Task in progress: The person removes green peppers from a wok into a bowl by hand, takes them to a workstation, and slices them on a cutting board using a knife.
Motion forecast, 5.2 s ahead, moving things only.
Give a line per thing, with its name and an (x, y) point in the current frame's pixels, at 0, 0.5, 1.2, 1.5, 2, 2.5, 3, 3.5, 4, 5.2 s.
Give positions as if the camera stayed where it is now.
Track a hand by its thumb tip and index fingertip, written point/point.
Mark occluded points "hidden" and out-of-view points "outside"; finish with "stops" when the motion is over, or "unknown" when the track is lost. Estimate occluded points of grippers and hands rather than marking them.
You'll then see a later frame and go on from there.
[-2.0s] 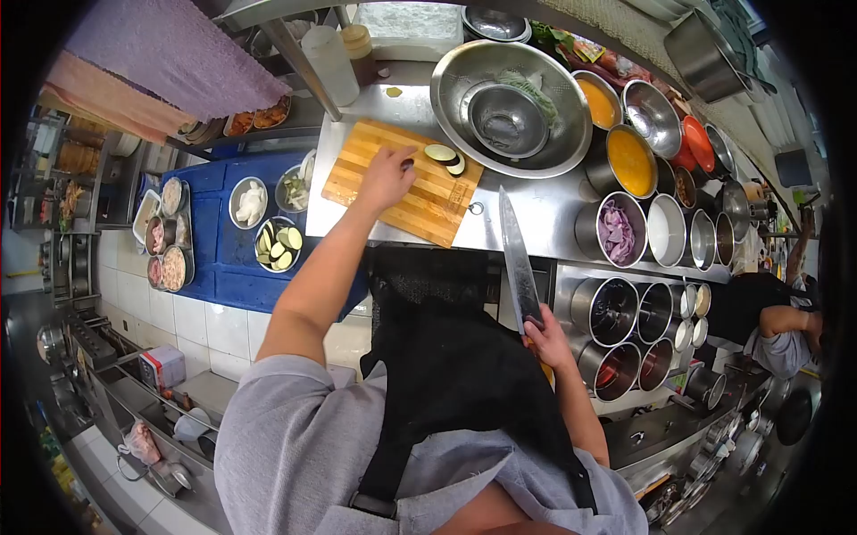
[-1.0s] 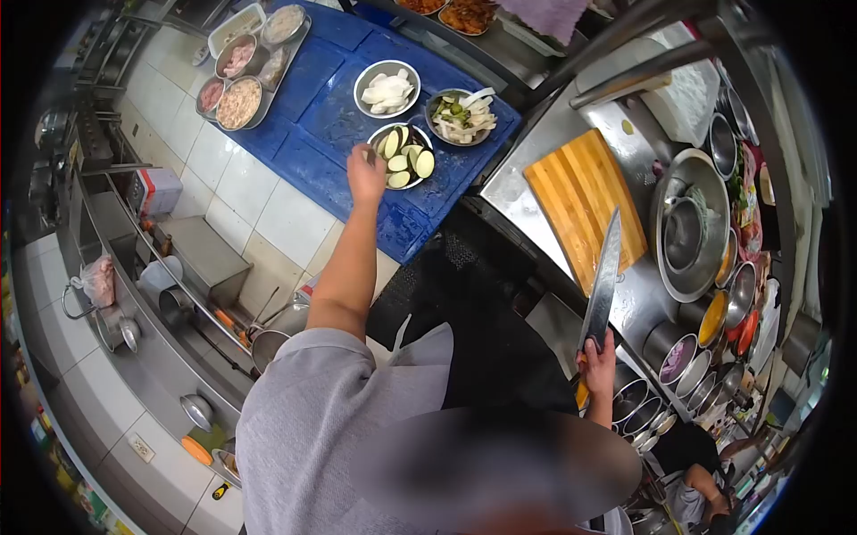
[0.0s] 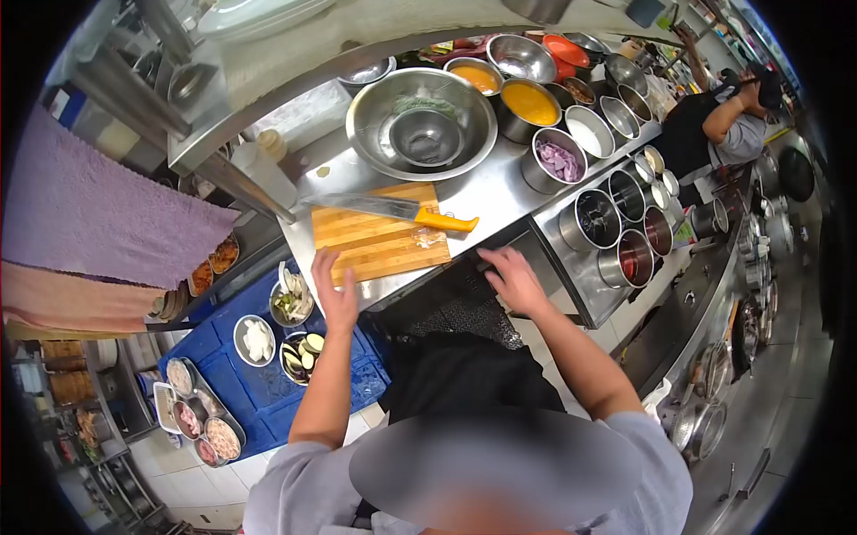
small steel bowl: (427, 136) (427, 136) (583, 174) (672, 390) (682, 422) stops
bunch of green peppers: hidden (646, 496) (646, 496) (647, 494) (641, 492) (627, 498) (641, 488) (668, 484) (688, 419) (681, 420)
single green pepper: hidden hidden hidden hidden hidden hidden hidden hidden (654, 493) (641, 514)
left hand: (348, 272)/(333, 254) (393, 124)/(382, 110) (583, 148)/(565, 113) (691, 376)/(688, 374) (689, 416)/(693, 406) (635, 490)/(642, 493) (648, 485)/(650, 489) (675, 487)/(679, 487) (695, 425)/(698, 422) (685, 413)/(683, 411)
right hand: (490, 275)/(483, 251) (562, 410)/(561, 402) (623, 481)/(631, 493) (659, 492)/(653, 508) (645, 490)/(651, 490) (634, 502)/(640, 504) (639, 493)/(645, 499) (675, 489)/(679, 491) (695, 426)/(699, 425) (653, 506)/(657, 502)

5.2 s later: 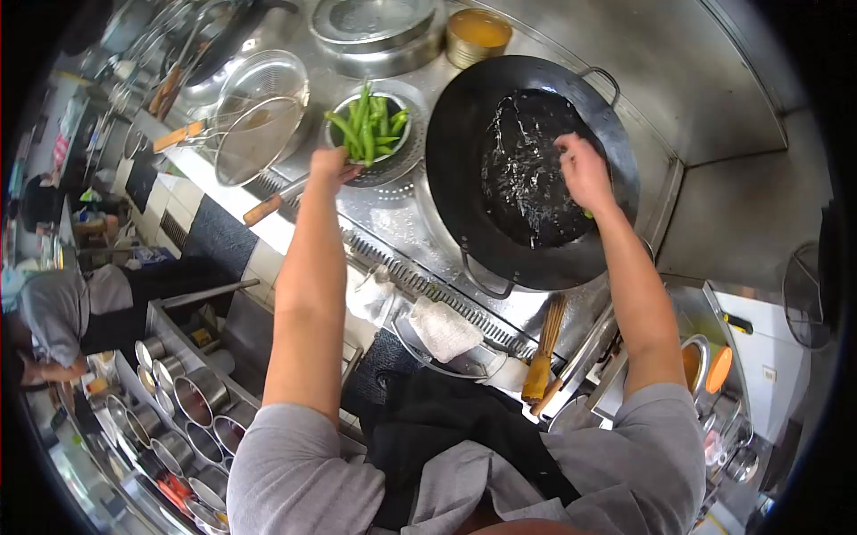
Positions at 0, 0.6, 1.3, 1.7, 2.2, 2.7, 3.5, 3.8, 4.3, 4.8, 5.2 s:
large knife with yellow handle: (335, 529) (335, 529) (335, 529) (335, 529) (335, 529) (335, 529) (335, 529) (335, 529) (344, 521) (349, 517) (335, 508)
small steel bowl: (368, 130) (336, 175) (289, 331) (263, 335) (210, 319) (212, 359) outside outside outside outside outside
bunch of green peppers: (367, 128) (334, 169) (294, 304) (276, 303) (222, 313) (223, 353) outside outside outside outside outside
single green pepper: (584, 201) (685, 174) hidden hidden hidden hidden hidden hidden hidden hidden hidden
left hand: (346, 149)/(345, 149) (303, 204)/(303, 198) (271, 360)/(267, 353) (247, 368)/(242, 347) (197, 357)/(194, 348) (206, 398)/(201, 391) outside outside outside outside outside
right hand: (564, 161)/(556, 147) (678, 119)/(677, 109) (264, 296)/(247, 283) (253, 289)/(211, 249) outside outside (327, 455)/(326, 445) outside outside outside outside

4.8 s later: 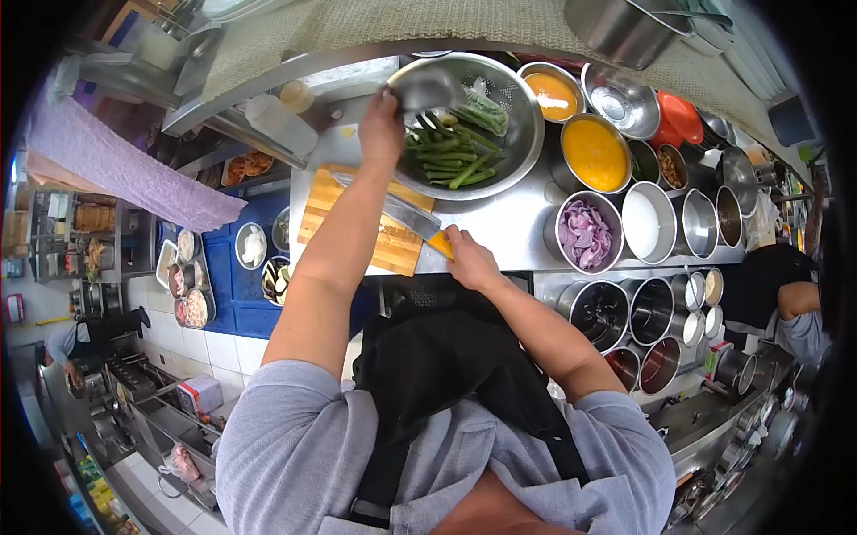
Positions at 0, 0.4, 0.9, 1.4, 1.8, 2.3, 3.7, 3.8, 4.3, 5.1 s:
large knife with yellow handle: (412, 218) (402, 225) (391, 236) (391, 241) (393, 243) (387, 225) (365, 269) (370, 269) (362, 250) (360, 263)
small steel bowl: (424, 91) (331, 155) (245, 286) stops
left hand: (396, 109)/(397, 101) (306, 184)/(311, 176) (248, 307)/(248, 302) (258, 311)/(266, 317) (304, 239)/(293, 218) (329, 263)/(311, 244) (340, 241)/(338, 232) (340, 242)/(338, 231) (321, 236)/(320, 229) (324, 248)/(323, 238)
right hand: (454, 258)/(451, 236) (440, 265)/(447, 240) (426, 284)/(432, 272) (420, 276)/(432, 270) (426, 282)/(436, 281) (427, 252)/(427, 240) (416, 304)/(416, 294) (416, 300)/(417, 291) (411, 282)/(414, 271) (411, 287)/(410, 276)

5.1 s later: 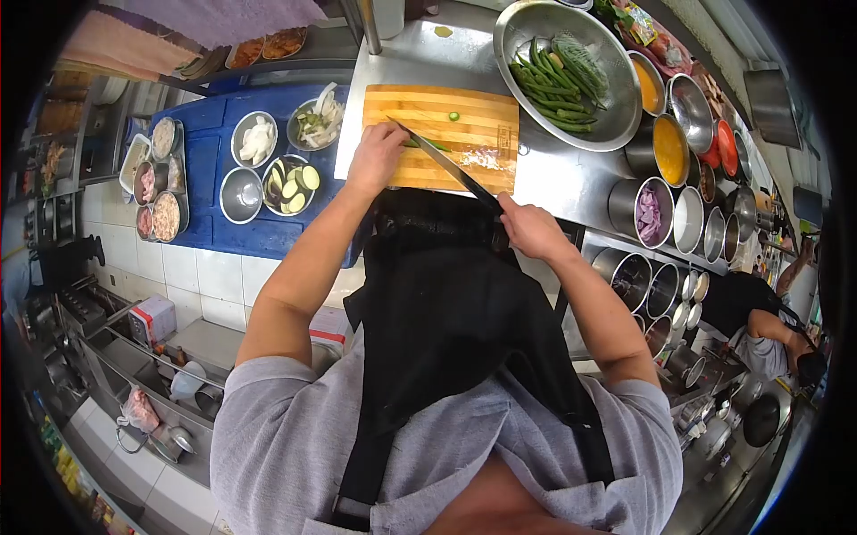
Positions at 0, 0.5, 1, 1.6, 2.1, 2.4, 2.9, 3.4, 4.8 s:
large knife with yellow handle: (462, 178) (516, 184) (513, 189) (523, 174) (490, 172) (481, 168) (471, 170) (460, 178) (516, 198)
single green pepper: hidden hidden (557, 59) (443, 122) (429, 142) (430, 136) (409, 142) (410, 139) hidden
left hand: (400, 150)/(406, 137) (423, 142)/(431, 131) (569, 78)/(558, 63) (442, 135)/(436, 123) (429, 150)/(429, 130) (431, 139)/(425, 127) (391, 148)/(401, 136) (388, 145)/(395, 130) (239, 217)/(235, 215)
right hand: (509, 218)/(508, 206) (534, 231)/(539, 222) (531, 234)/(537, 225) (538, 222)/(544, 213) (543, 224)/(539, 208) (520, 213)/(521, 199) (522, 217)/(523, 206) (503, 218)/(503, 203) (519, 241)/(520, 226)

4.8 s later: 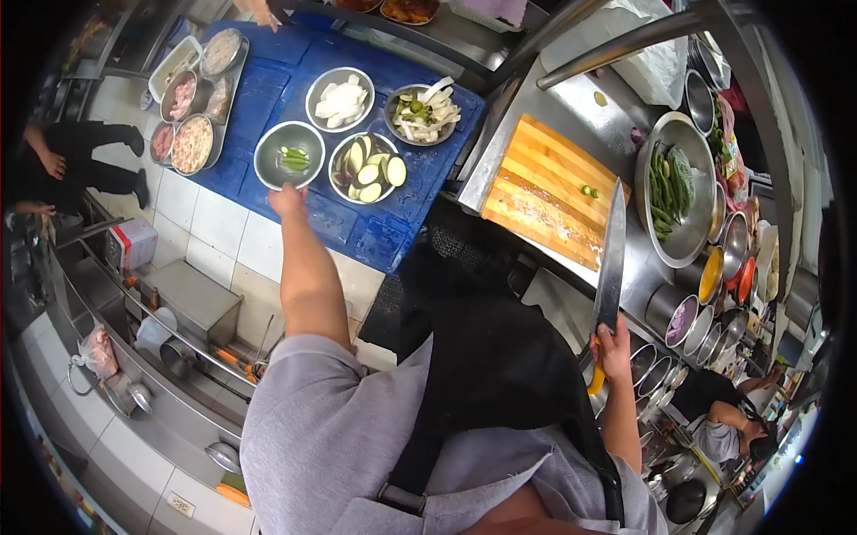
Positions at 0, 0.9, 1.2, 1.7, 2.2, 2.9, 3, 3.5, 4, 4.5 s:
large knife with yellow handle: (608, 288) (597, 309) (595, 309) (603, 302) (603, 306) (603, 258) (602, 257) (584, 245) (595, 259) (587, 254)
small steel bowl: (289, 156) (618, 120) stops
single green pepper: hidden hidden hidden hidden hidden (568, 217) (570, 213) (566, 215) (559, 208) (549, 204)
left hand: (290, 181)/(284, 176) (609, 137)/(592, 121) (670, 222)/(670, 215) (653, 203)/(660, 192) (663, 209)/(662, 208) (560, 220)/(568, 206) (563, 219)/(571, 208) (564, 219)/(571, 207) (547, 203)/(555, 196) (539, 207)/(548, 196)
right hand: (599, 325)/(602, 311) (593, 351)/(597, 348) (598, 348)/(603, 341) (603, 343)/(608, 334) (604, 335)/(609, 325) (617, 307)/(617, 293) (617, 310)/(617, 295) (600, 296)/(601, 283) (616, 309)/(614, 292) (602, 301)/(604, 287)

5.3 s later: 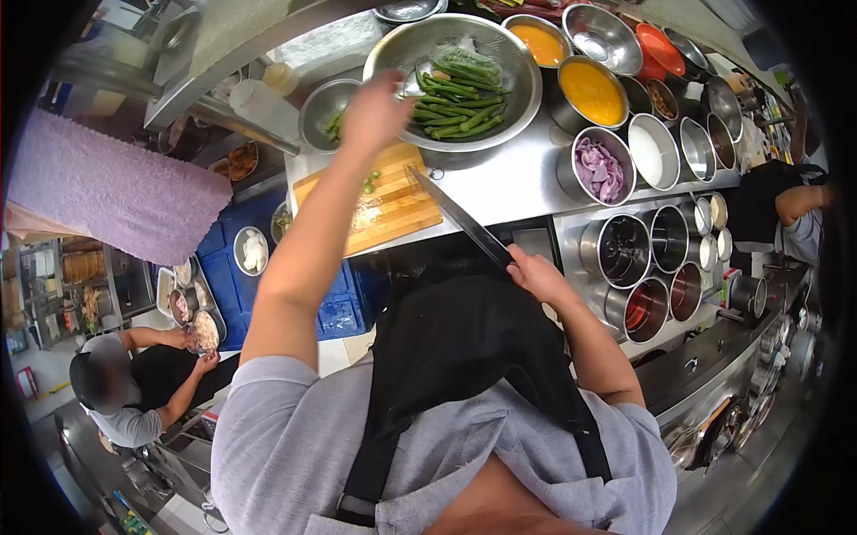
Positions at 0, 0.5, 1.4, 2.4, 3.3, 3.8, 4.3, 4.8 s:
large knife with yellow handle: (479, 235) (469, 232) (391, 222) (395, 226) (463, 230) (463, 230) (410, 223) (386, 221)
single green pepper: hidden hidden (343, 212) (348, 212) (339, 115) hidden hidden hidden
single green pepper: hidden hidden hidden hidden hidden hidden (300, 195) (339, 213)
left hand: (410, 104)/(397, 79) (401, 104)/(395, 85) (343, 216)/(339, 208) (337, 217)/(336, 207) (344, 120)/(334, 92) (403, 98)/(406, 86) (307, 200)/(293, 192) (345, 216)/(338, 207)
right hand: (509, 267)/(513, 255) (505, 267)/(506, 254) (441, 247)/(438, 233) (441, 251)/(438, 239) (496, 265)/(499, 252) (498, 267)/(500, 253) (452, 252)/(452, 240) (434, 243)/(432, 231)

